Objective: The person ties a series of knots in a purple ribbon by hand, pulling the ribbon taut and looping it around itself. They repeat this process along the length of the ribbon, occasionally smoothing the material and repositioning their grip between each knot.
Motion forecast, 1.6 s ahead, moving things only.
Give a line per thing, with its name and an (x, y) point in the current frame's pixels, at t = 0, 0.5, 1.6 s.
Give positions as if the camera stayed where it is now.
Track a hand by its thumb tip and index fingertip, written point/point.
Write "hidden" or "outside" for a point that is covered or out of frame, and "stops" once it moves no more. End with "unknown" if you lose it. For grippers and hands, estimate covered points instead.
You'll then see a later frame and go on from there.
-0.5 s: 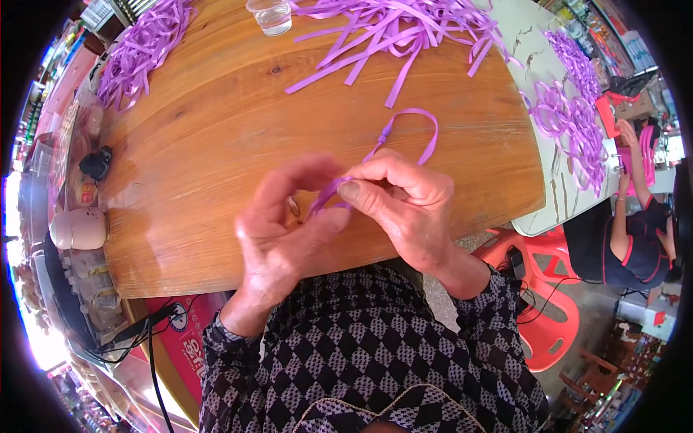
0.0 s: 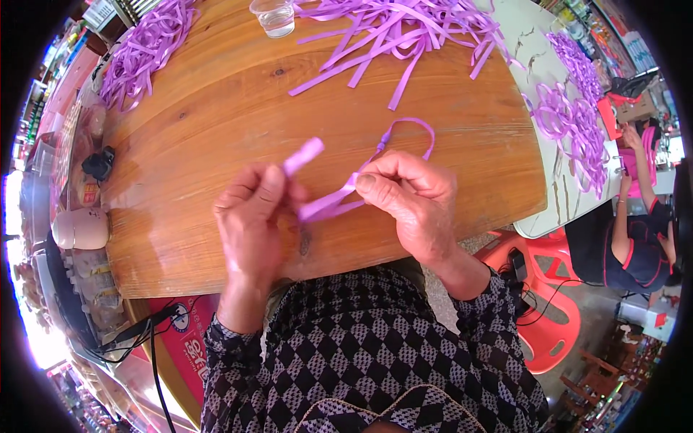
purple ribbon with knots: (349, 188) (350, 198) (343, 206)
left hand: (275, 167)/(286, 167) (353, 223)/(340, 174) (348, 215)/(348, 198)
right hand: (362, 179)/(359, 182) (364, 197)/(361, 197) (358, 194)/(357, 188)

